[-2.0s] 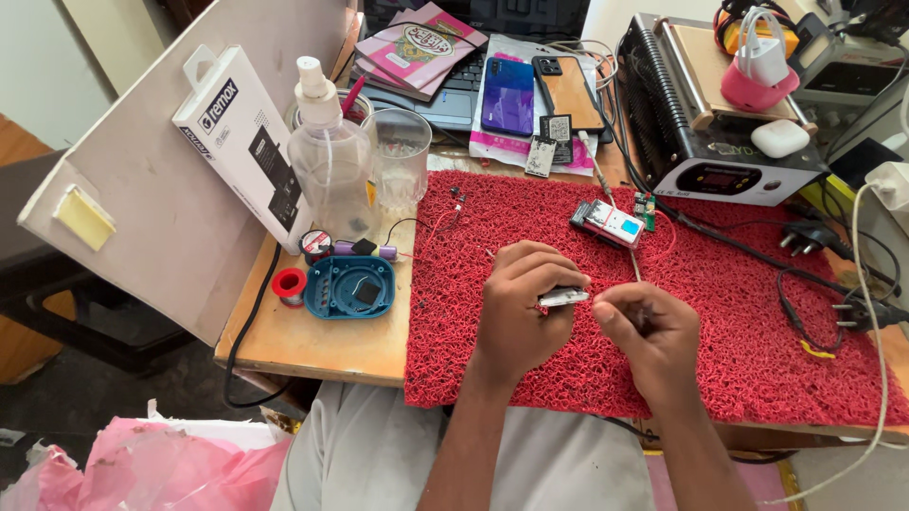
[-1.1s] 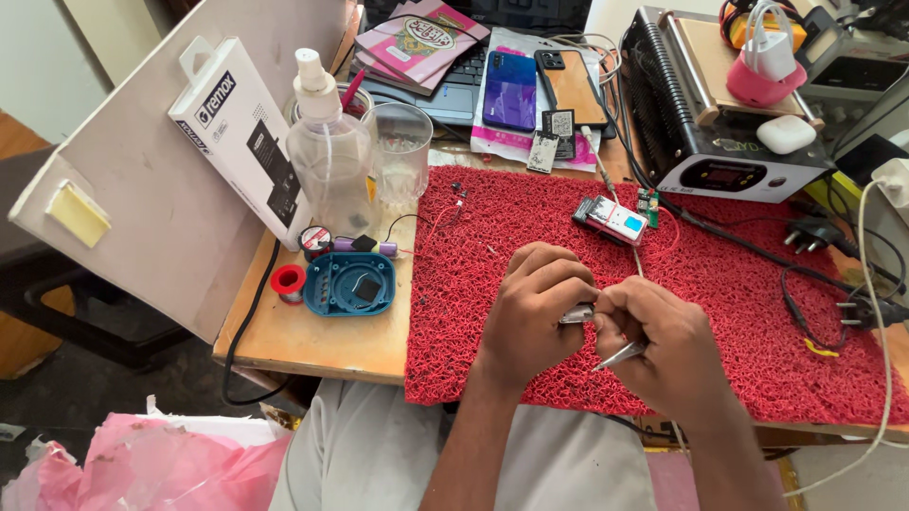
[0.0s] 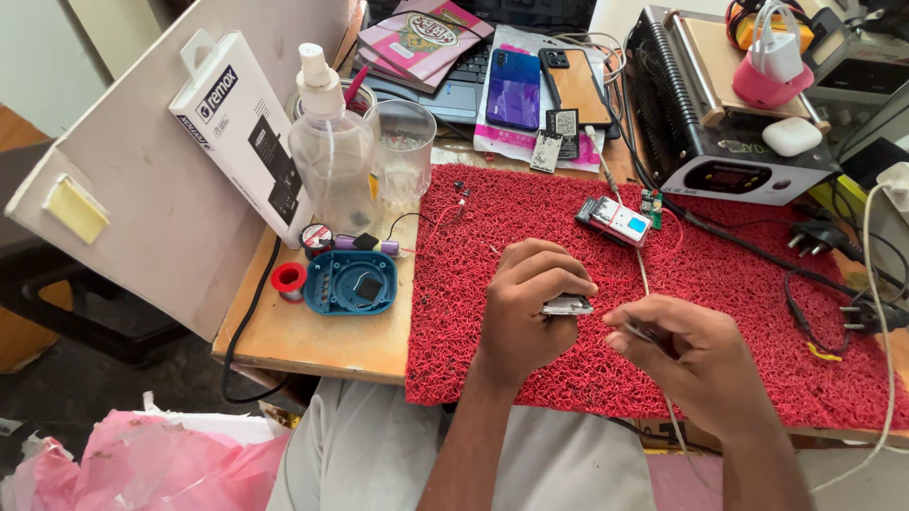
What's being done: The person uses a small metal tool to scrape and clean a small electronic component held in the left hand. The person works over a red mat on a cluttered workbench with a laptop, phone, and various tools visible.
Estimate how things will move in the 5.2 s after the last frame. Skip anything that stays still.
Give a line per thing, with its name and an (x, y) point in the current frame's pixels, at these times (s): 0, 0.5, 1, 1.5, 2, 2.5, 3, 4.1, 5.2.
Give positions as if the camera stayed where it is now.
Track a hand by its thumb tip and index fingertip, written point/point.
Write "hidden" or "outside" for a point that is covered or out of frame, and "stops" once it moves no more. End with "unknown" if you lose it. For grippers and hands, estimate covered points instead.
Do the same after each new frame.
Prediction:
metal tweezers: (648, 335) (643, 319) (637, 321) (634, 317) (632, 313) (636, 323) stops
right hand: (612, 342)/(613, 323) (611, 324)/(614, 301) (608, 327)/(608, 305) (599, 312)/(604, 299) (596, 303)/(605, 294) (599, 309)/(601, 288) (599, 311)/(602, 293) (603, 313)/(604, 300) (603, 317)/(605, 305)

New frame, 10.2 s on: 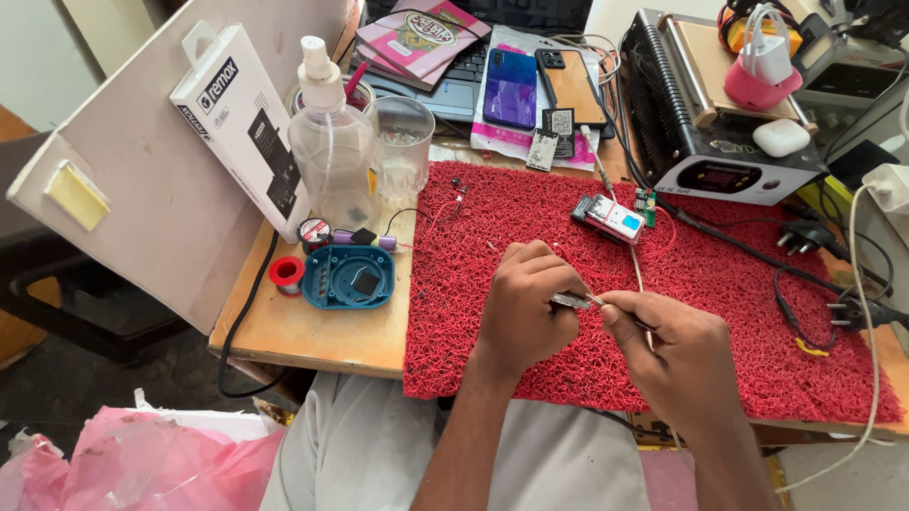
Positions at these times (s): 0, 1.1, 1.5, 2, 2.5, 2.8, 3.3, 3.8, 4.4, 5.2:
small flat silver battery: (571, 299) (568, 303) (566, 302) (561, 300) (564, 298) (566, 299) (565, 300) (567, 305) (540, 300) (567, 290)
metal tweezers: (635, 319) (632, 323) (633, 326) (631, 328) (623, 325) (626, 324) (623, 331) (632, 325) (592, 293) (592, 293)
blue-purple smartphone: (510, 89) (510, 89) (510, 89) (510, 89) (510, 89) (510, 89) (510, 89) (510, 89) (510, 89) (488, 108)
left hand: (565, 296)/(579, 295) (570, 298)/(580, 298) (571, 298)/(580, 298) (565, 294)/(579, 296) (559, 294)/(578, 294) (561, 294)/(579, 294) (563, 296)/(580, 297) (571, 300)/(583, 302) (532, 310)/(547, 302) (606, 327)/(589, 334)
right hand: (603, 308)/(604, 294) (600, 323)/(599, 302) (597, 325)/(598, 305) (596, 319)/(594, 304) (597, 315)/(585, 309) (598, 319)/(591, 312) (595, 328)/(601, 316) (596, 324)/(603, 307) (552, 237)/(561, 225) (492, 116)/(526, 103)

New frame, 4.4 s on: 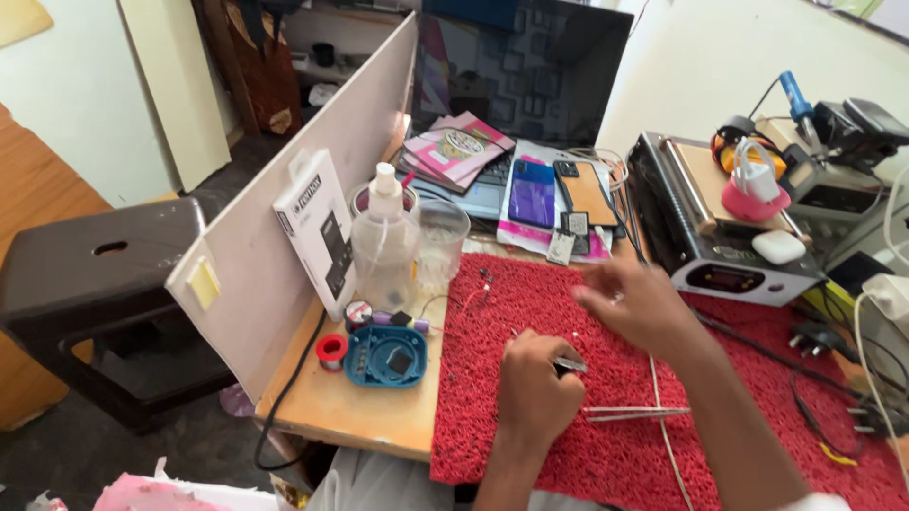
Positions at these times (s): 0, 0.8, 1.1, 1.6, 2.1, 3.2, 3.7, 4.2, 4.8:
small flat silver battery: (570, 363) (597, 354) (607, 351) (594, 318) (600, 319) (596, 315) (565, 303) (551, 318) (566, 336)
metal tweezers: (639, 413) (639, 413) (639, 413) (639, 413) (639, 413) (639, 413) (639, 413) (656, 331) (640, 347)
blue-purple smartphone: (533, 193) (519, 173) (512, 134) (509, 110) (517, 113) (521, 112) (518, 137) stops
left hand: (562, 373)/(577, 366) (632, 389)/(614, 395) (600, 356)/(595, 346) (575, 331)/(578, 322) (581, 332)/(583, 327) (579, 327)/(583, 318) (556, 312)/(569, 307) (544, 325)/(564, 313) (565, 337)/(587, 329)
right hand: (579, 297)/(587, 285) (515, 173)/(548, 161) (501, 129)/(535, 114) (494, 106)/(524, 86) (500, 109)/(527, 94) (500, 109)/(525, 95) (587, 213)/(570, 200) (631, 348)/(627, 329) (615, 361)/(611, 342)

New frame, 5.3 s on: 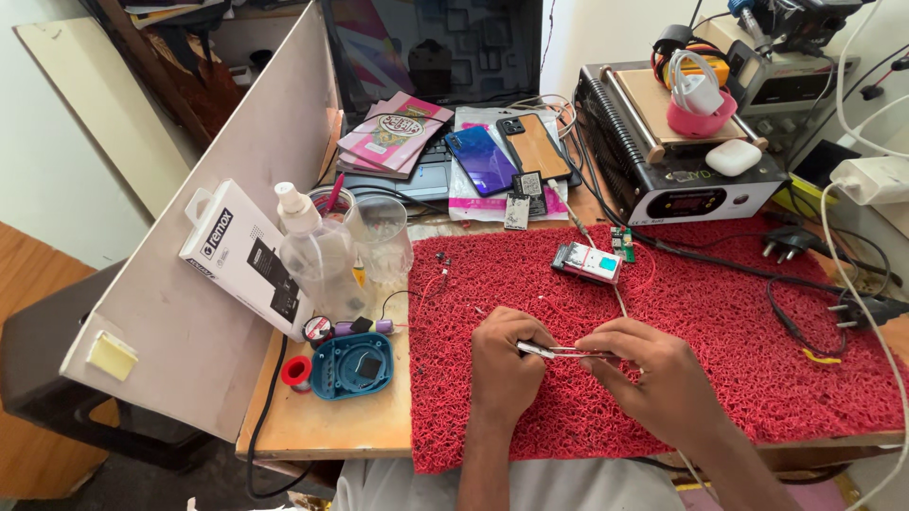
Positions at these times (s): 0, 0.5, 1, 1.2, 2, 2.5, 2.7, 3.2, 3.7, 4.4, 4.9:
metal tweezers: (591, 353) (586, 353) (579, 354) (579, 356) (593, 366) (594, 372) (594, 373) (593, 366) (589, 366) (598, 370) (595, 372)
right hand: (582, 365)/(578, 345) (579, 363)/(575, 347) (580, 365)/(574, 349) (580, 364)/(574, 347) (584, 371)/(576, 355) (577, 372)/(568, 358) (568, 372)/(561, 357) (575, 370)/(570, 352) stops

